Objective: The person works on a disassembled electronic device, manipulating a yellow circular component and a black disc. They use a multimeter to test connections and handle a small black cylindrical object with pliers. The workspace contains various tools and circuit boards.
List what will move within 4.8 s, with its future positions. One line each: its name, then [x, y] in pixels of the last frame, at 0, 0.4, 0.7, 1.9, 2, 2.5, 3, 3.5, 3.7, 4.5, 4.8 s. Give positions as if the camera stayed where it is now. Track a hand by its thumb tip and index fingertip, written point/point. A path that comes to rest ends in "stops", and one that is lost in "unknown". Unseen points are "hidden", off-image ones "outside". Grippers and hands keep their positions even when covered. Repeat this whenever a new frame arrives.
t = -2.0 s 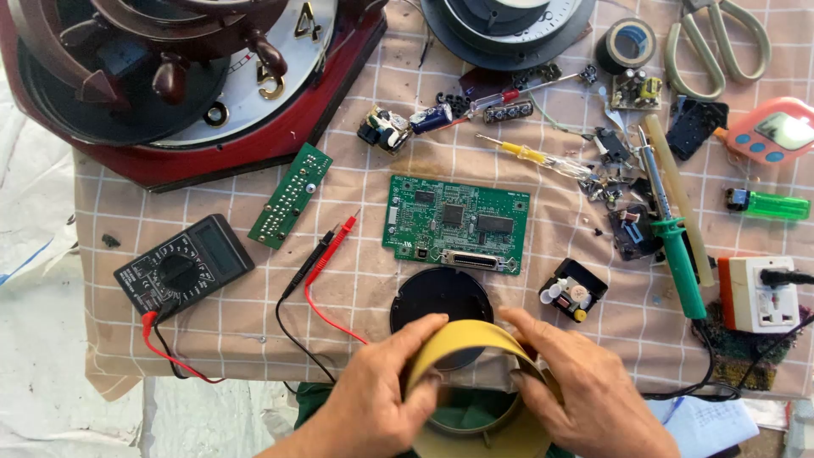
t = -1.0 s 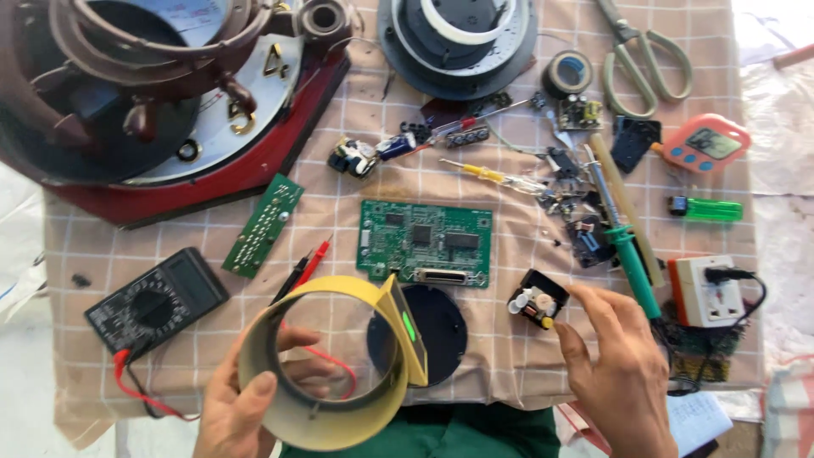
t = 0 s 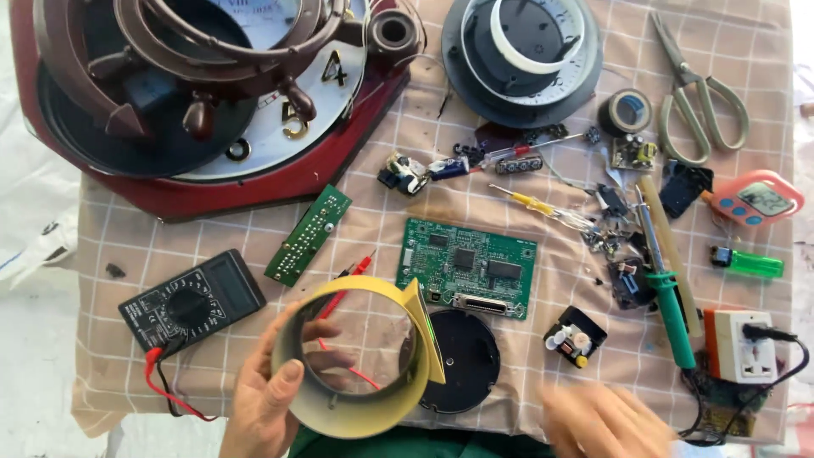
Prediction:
yellow circular clock housing: [355, 358] [356, 361] [359, 361] [450, 381] [449, 381] [436, 379] [431, 382] [438, 382] [442, 383] [457, 383] [470, 386]
black disc with clock face: [449, 361] [446, 363] [601, 411] [479, 409] [472, 409] [459, 393] [443, 380] [445, 378] [447, 378] [452, 378] [465, 380]
left hand: [298, 366]/[306, 307] [295, 368]/[304, 306] [303, 370]/[311, 307] [405, 371]/[408, 332] [402, 372]/[405, 333] [402, 379]/[398, 334] [407, 378]/[399, 332] [409, 375]/[402, 332] [410, 376]/[402, 331] [429, 385]/[432, 354] [475, 394]/[478, 375]
right hand: [522, 391]/[529, 373] [477, 358]/[498, 362] [570, 445]/[559, 388] [517, 378]/[527, 379] [507, 375]/[519, 374] [480, 349]/[495, 356] [463, 341]/[471, 350] [465, 356]/[447, 332] [467, 346]/[461, 333] [524, 376]/[522, 337] [564, 390]/[562, 356]

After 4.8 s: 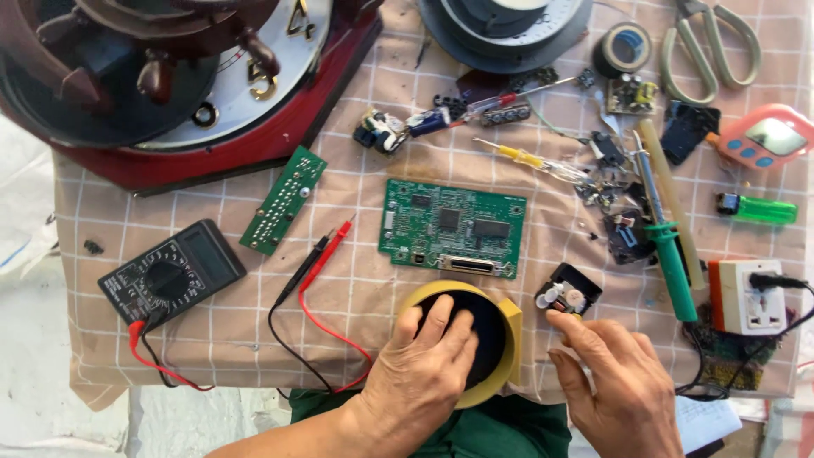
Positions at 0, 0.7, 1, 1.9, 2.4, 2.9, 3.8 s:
yellow circular clock housing: [458, 345] [459, 347] [445, 342] [443, 339] [442, 341] [448, 335] [468, 341]
left hand: [465, 354]/[469, 336] [409, 332]/[410, 305] [402, 328]/[406, 303] [399, 329]/[401, 301] [399, 327]/[403, 301] [428, 356]/[439, 333] [472, 354]/[474, 332]
right hand: [558, 346]/[555, 311] [482, 308]/[472, 296] [452, 296]/[450, 294] [464, 307]/[448, 290] [456, 308]/[441, 292] [536, 336]/[527, 317] [521, 366]/[522, 326]

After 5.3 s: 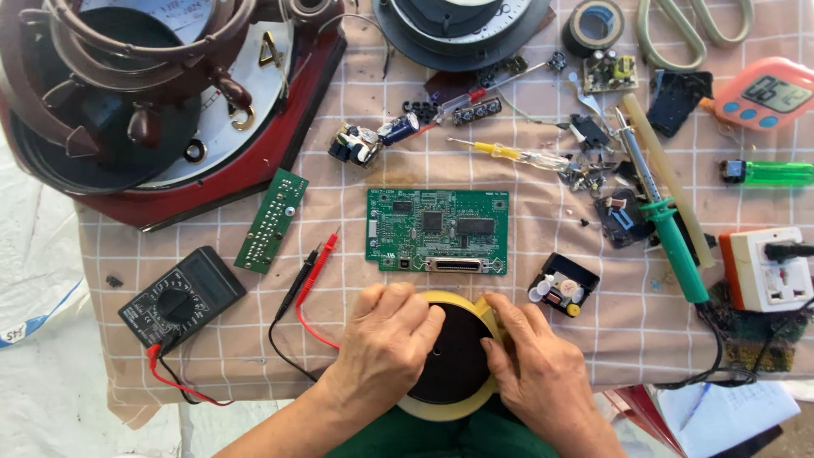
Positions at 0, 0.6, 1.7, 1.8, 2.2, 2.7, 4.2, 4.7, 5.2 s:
yellow circular clock housing: [444, 355] [433, 344] [426, 344] [425, 344] [428, 343] [429, 342] [419, 344] stops
black disc with clock face: [440, 352] [429, 337] [363, 372] [385, 381] [422, 355] [426, 339] [413, 341] [409, 339] [407, 338]
left hand: [431, 313]/[431, 317] [426, 315]/[422, 289] [317, 329]/[317, 316] [347, 332]/[350, 321] [399, 305]/[405, 315] [394, 295]/[396, 320] [420, 335]/[425, 320] [434, 349]/[433, 349] [429, 337]/[429, 330]
right hand: [485, 343]/[491, 292] [482, 346]/[487, 293] [486, 355]/[486, 303] [489, 353]/[490, 303] [495, 353]/[490, 307] [496, 354]/[492, 307] [487, 360]/[481, 315] stops

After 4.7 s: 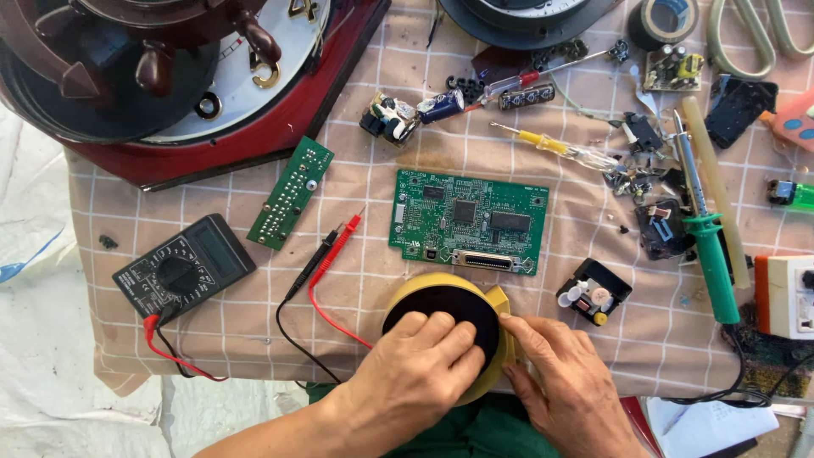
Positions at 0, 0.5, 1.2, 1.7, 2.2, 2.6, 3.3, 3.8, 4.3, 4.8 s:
yellow circular clock housing: [446, 338] [447, 337] [445, 340] [448, 342] [446, 341] [446, 340] [430, 339] [424, 344] [411, 350] [421, 344]
black disc with clock face: [441, 337] [437, 335] [431, 338] [434, 338] [433, 336] [429, 336] [437, 342] [421, 342] [407, 351] [427, 341]
left hand: [469, 351]/[465, 350] [462, 337]/[461, 329] [457, 363]/[464, 345] [454, 335]/[449, 345] [459, 325]/[453, 340] [460, 346]/[450, 353] [382, 350]/[386, 291] [380, 351]/[384, 293] [369, 338]/[372, 295] [375, 336]/[378, 294]
right hand: [508, 364]/[506, 316] [511, 366]/[506, 316] [512, 368]/[506, 318] [514, 369]/[506, 318] [514, 369]/[505, 318] [514, 367]/[506, 317] [417, 366]/[410, 354] [428, 317]/[414, 297] [414, 317]/[432, 317] [431, 310]/[432, 291]

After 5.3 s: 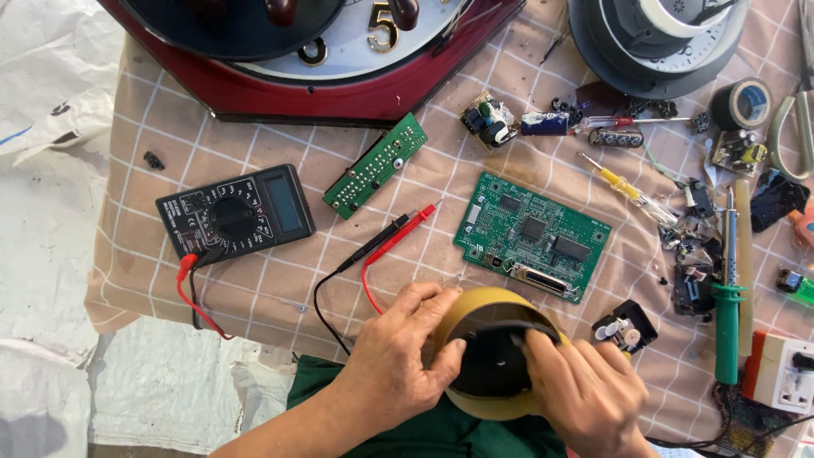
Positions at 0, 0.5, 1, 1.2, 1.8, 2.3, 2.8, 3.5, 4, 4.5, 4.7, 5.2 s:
black disc with clock face: [500, 361] [512, 347] [688, 425] [655, 415] [528, 378] [518, 378] [528, 365] [443, 379] [487, 338] [522, 368] [530, 368] [519, 354]
left hand: [458, 343]/[457, 289] [469, 338]/[470, 293] [476, 325]/[477, 286] [479, 316]/[486, 280] [494, 348]/[483, 325] [490, 340]/[478, 339] [491, 327]/[473, 344] [408, 325]/[381, 347] [427, 307]/[420, 332] [489, 341]/[471, 364] [490, 334]/[479, 366] [468, 322]/[466, 336]
right hand: [528, 352]/[533, 341] [547, 334]/[560, 297] [738, 380]/[729, 350] [712, 386]/[711, 353] [554, 347]/[556, 322] [597, 371]/[595, 360] [520, 420]/[536, 394] [660, 399]/[651, 383] [642, 401]/[629, 381] [581, 378]/[578, 342] [581, 371]/[570, 345] [584, 368]/[578, 342]

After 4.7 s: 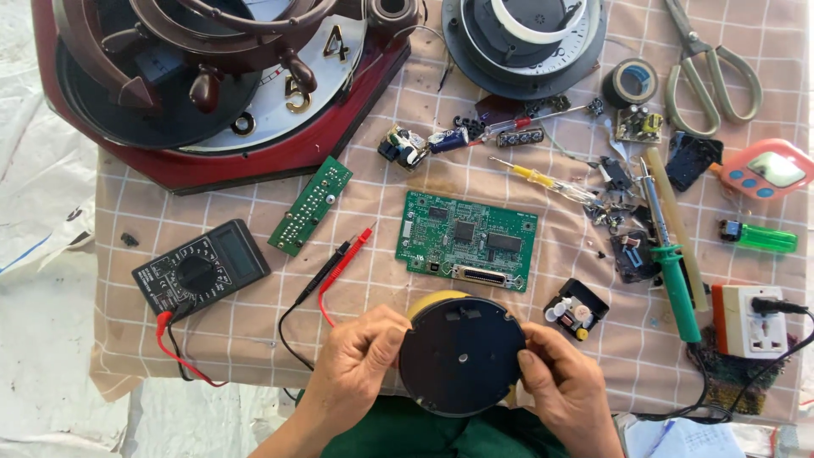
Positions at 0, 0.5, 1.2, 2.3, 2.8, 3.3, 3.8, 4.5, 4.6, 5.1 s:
yellow circular clock housing: [460, 346] [460, 346] [460, 346] [449, 351] [446, 353] [447, 349] [444, 349] [465, 351] stops
black disc with clock face: [463, 358] [470, 350] [469, 356] [459, 357] [481, 367] [445, 351] [441, 346] [459, 348] stops
left hand: [401, 330]/[404, 362] [389, 324]/[393, 338] [390, 333]/[395, 337] [381, 322]/[391, 314] [388, 325]/[397, 314] [395, 326]/[401, 311] [403, 334]/[401, 303] [460, 352]/[464, 340] [465, 348]/[466, 343] [429, 351]/[413, 307]
right hand: [523, 354]/[513, 332] [528, 351]/[523, 329] [527, 359]/[525, 335] [501, 320]/[466, 304] [518, 326]/[495, 301] [464, 311]/[457, 298] [492, 347]/[484, 314] [537, 364]/[532, 326] [539, 367]/[533, 330] [502, 375]/[517, 316]

